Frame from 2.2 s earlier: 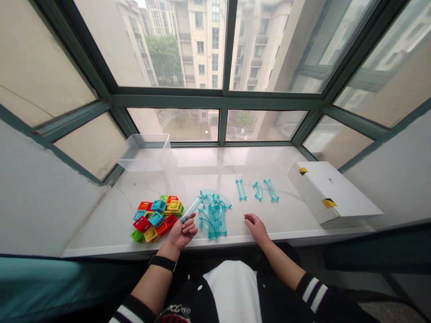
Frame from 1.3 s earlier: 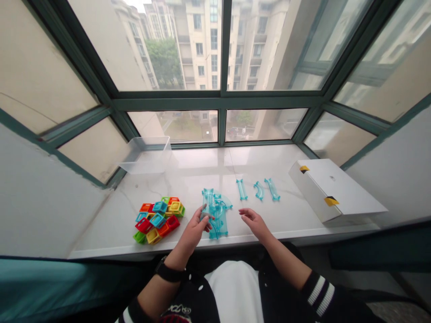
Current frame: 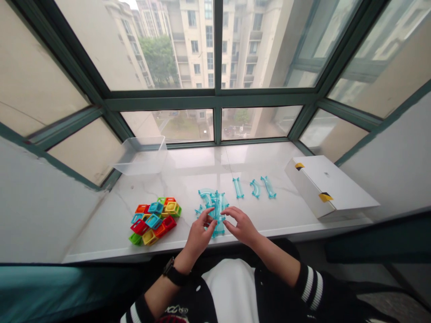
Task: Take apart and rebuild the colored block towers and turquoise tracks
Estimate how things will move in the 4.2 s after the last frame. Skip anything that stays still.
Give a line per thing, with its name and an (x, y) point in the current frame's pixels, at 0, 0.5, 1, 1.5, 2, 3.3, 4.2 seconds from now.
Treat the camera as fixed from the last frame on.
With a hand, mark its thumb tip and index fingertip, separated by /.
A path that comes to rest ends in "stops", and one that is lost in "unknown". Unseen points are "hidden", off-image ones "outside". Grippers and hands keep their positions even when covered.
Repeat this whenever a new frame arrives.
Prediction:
straight turquoise track: (220, 207) (224, 201) (239, 188) stops
left hand: (217, 221)/(215, 209) (224, 215)/(223, 215) (239, 204)/(240, 198) (243, 200)/(239, 193) (245, 202)/(238, 194) (245, 202)/(237, 194) (188, 210)/(184, 206)
right hand: (225, 221)/(220, 215) (230, 217)/(225, 210) (245, 200)/(241, 194) (245, 194)/(240, 188) (245, 195)/(240, 189) (244, 195)/(239, 190) (253, 214)/(250, 210)

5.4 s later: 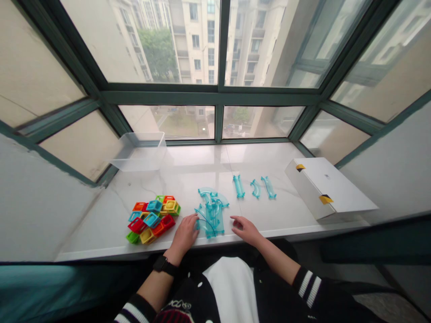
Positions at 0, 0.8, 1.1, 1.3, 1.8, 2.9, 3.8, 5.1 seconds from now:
curved turquoise track: (204, 218) (204, 218) (215, 217) (220, 217) (230, 213) (259, 185) stops
left hand: (196, 231)/(201, 219) (201, 227)/(199, 222) (208, 225)/(204, 217) (213, 224)/(209, 215) (222, 215)/(221, 203) (262, 205)/(256, 191) (261, 205)/(253, 190) (259, 205)/(252, 190)
right hand: (234, 229)/(230, 218) (235, 225)/(232, 218) (233, 223)/(230, 212) (231, 222)/(229, 211) (245, 221)/(241, 221) (263, 195)/(260, 194) (260, 196)/(257, 194) (260, 196)/(256, 192)

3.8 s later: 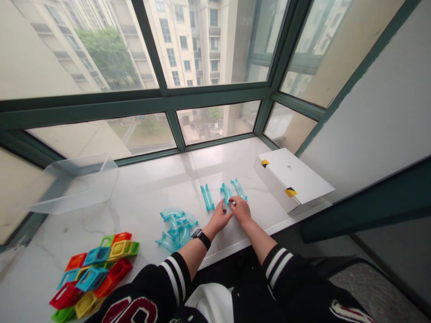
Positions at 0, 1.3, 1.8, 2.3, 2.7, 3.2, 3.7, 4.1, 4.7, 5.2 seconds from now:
wavy turquoise track: hidden hidden (167, 248) (167, 248) (167, 248) (167, 248) (167, 248) (167, 248) (154, 260) (149, 251)
left hand: (233, 214)/(225, 198) (232, 214)/(224, 198) (213, 231)/(211, 211) (138, 266)/(139, 248) (140, 268)/(142, 250) (152, 266)/(153, 253) (171, 252)/(169, 241) (164, 257)/(165, 250) (152, 254)/(155, 258) (154, 262)/(149, 252)
right hand: (232, 203)/(228, 202) (231, 204)/(227, 199) (231, 208)/(230, 205) (230, 204)/(230, 204) (229, 203)/(230, 204) (232, 212)/(232, 209) (228, 225)/(227, 222) stops

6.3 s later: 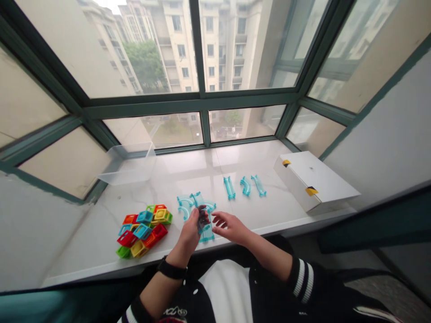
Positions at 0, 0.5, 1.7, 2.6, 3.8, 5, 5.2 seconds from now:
wavy turquoise track: (201, 209) (207, 211) (258, 182) stops
curved turquoise track: (196, 220) (196, 220) (196, 220) (196, 220) (196, 220) (190, 215) (193, 212)
left hand: (198, 207)/(204, 207) (207, 210)/(207, 205) (187, 230)/(186, 221) (187, 230)/(186, 222) (191, 231)/(190, 222) (183, 222)/(183, 225) (184, 221)/(185, 224)
right hand: (212, 230)/(210, 217) (214, 229)/(214, 216) (259, 187)/(264, 186) (259, 187)/(264, 186) (226, 225)/(221, 220) (222, 236)/(217, 229) (221, 235)/(216, 226)

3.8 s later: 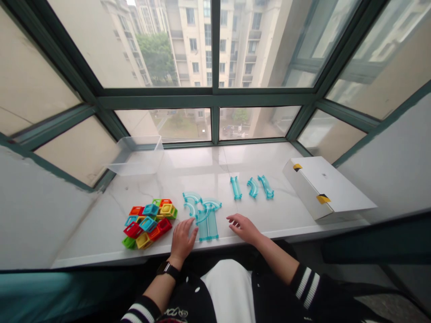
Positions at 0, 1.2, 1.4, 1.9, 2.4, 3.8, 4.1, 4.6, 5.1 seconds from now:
curved turquoise track: (202, 217) (196, 212) (199, 209) (217, 213) (215, 224) (253, 185) stops
left hand: (195, 228)/(195, 219) (188, 218)/(188, 221) (190, 218)/(190, 220) (216, 227)/(210, 217) (218, 227)/(219, 217) (257, 199)/(252, 187) stops
right hand: (231, 226)/(226, 220) (226, 236)/(221, 229) (226, 235)/(221, 225) (220, 231)/(214, 221) (225, 226)/(224, 219) (259, 193)/(256, 191) stops

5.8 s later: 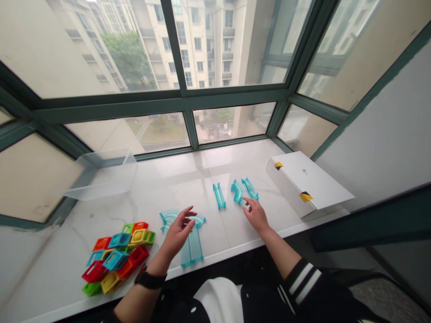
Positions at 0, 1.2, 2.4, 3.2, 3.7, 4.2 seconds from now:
straight turquoise track: (196, 246) (196, 246) (202, 240) (216, 233) (208, 232) (218, 204)
left hand: (194, 220)/(193, 207) (190, 264)/(192, 250) (194, 255)/(195, 241) (189, 254)/(193, 248) (211, 252)/(212, 250) (218, 222)/(220, 218)
right hand: (245, 207)/(242, 198) (208, 259)/(198, 249) (211, 249)/(214, 246) (220, 252)/(226, 245) (218, 249)/(215, 245) (227, 218)/(223, 216)

